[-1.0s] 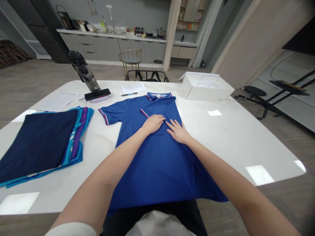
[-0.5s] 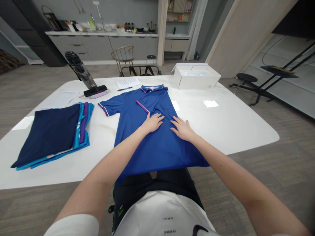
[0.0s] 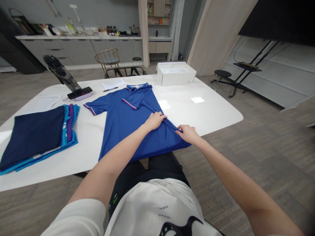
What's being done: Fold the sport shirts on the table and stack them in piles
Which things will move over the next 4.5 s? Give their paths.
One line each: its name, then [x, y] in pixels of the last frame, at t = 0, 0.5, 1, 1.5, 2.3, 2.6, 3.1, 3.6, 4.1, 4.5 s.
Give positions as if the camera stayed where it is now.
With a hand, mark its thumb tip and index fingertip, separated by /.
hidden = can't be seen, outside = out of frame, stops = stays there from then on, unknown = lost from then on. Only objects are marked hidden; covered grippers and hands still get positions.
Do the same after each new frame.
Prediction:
left hand: [163, 120]/[167, 118] [159, 123]/[163, 124] [142, 129]/[147, 130] [145, 134]/[145, 132] [138, 122]/[137, 126] [135, 112]/[133, 113] [126, 95]/[126, 97] [124, 90]/[124, 91] [113, 95]/[114, 95] [90, 102]/[91, 102]
right hand: [176, 131]/[178, 130] [170, 140]/[167, 134] [149, 153]/[144, 147] [149, 139]/[147, 139] [138, 102]/[139, 101] [138, 99]/[139, 100] [151, 87]/[150, 87] [150, 85]/[149, 86] [136, 85]/[136, 84] [112, 94]/[110, 92]

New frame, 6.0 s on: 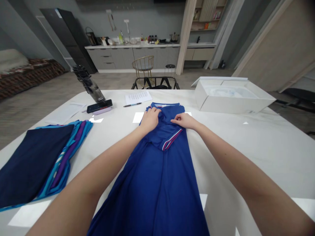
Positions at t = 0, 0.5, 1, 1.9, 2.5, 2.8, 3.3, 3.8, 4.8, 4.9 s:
royal blue polo shirt: [157, 161] [158, 161] [162, 159] [159, 173] [155, 181] [159, 186] [155, 201] [154, 218] outside outside
left hand: [156, 116]/[161, 113] [151, 108]/[152, 108] [151, 103]/[152, 103] [155, 154]/[158, 143] [143, 180]/[140, 176] [132, 194]/[131, 188] outside outside outside outside
right hand: [170, 121]/[176, 123] [175, 125]/[178, 126] [177, 111]/[181, 110] [171, 134]/[172, 129] [156, 171]/[154, 165] [146, 182]/[141, 173] [134, 201]/[133, 194] [156, 210]/[151, 203] outside outside

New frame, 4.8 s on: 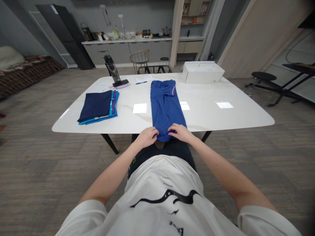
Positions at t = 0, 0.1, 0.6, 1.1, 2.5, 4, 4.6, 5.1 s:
royal blue polo shirt: [166, 109] [167, 110] [166, 110] [166, 110] [165, 95] [165, 92] [164, 94] [164, 97]
left hand: [155, 136]/[159, 136] [155, 138]/[157, 138] [154, 138]/[155, 139] [146, 134]/[157, 135] [156, 98]/[156, 97] [157, 77]/[156, 78] [154, 78]/[153, 75] [162, 84]/[161, 83]
right hand: [169, 133]/[168, 131] [169, 136]/[168, 134] [170, 134]/[169, 135] [188, 128]/[183, 131] [175, 97]/[176, 97] [173, 78]/[174, 80] [171, 79]/[172, 80] [163, 84]/[163, 83]

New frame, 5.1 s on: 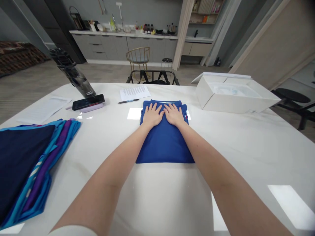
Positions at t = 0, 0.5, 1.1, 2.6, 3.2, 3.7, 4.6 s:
royal blue polo shirt: [165, 132] [166, 132] [166, 140] [170, 181] [195, 225] [220, 211] [256, 181]
left hand: [163, 111]/[161, 105] [161, 112]/[156, 106] [164, 133]/[164, 126] [147, 172]/[151, 158] [171, 205]/[165, 178] [191, 173]/[183, 156] [235, 168]/[221, 149]
right hand: [164, 109]/[164, 105] [170, 110]/[177, 105] [167, 128]/[167, 121] [195, 169]/[197, 163] [215, 185]/[215, 182] [220, 170]/[220, 158] [243, 159]/[234, 149]

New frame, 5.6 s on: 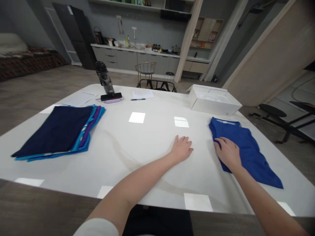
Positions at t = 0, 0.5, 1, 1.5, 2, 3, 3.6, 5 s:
royal blue polo shirt: [242, 149] [235, 146] stops
navy T-shirt with patterned shoulders: [58, 129] [58, 129] [60, 129] [61, 127] [106, 124] [171, 142] [164, 146] [161, 144]
left hand: [193, 149]/[191, 144] [98, 127]/[101, 124] [61, 123]/[65, 124] [81, 123]/[85, 124] [121, 127]/[116, 121] [174, 135]/[174, 135] [160, 130]/[160, 132] [155, 118]/[155, 115]
right hand: [217, 143]/[215, 140] [118, 133]/[116, 132] [81, 129]/[81, 128] [86, 124]/[84, 124] [140, 136]/[143, 141] [173, 152]/[173, 151] [171, 131]/[172, 128] [164, 123]/[164, 123]

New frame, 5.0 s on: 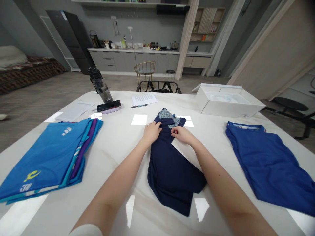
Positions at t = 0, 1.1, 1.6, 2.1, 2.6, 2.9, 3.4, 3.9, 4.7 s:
navy T-shirt with patterned shoulders: [170, 161] [170, 152] [170, 152] [174, 147] [175, 140] [174, 137] [170, 140] [167, 146] [167, 167]
left hand: [161, 129]/[161, 125] [133, 120]/[134, 115] [157, 130]/[152, 122] [157, 131]/[154, 120] [157, 129]/[153, 118] [164, 130]/[165, 125] [155, 158]/[158, 160] [161, 178]/[166, 165] [128, 214]/[134, 209]
right hand: [172, 134]/[172, 134] [189, 130]/[189, 130] [187, 125]/[187, 124] [192, 125]/[193, 122] [176, 129]/[181, 121] [177, 130]/[179, 123] [183, 137]/[181, 131] [172, 154]/[174, 154] [196, 190]/[198, 187]

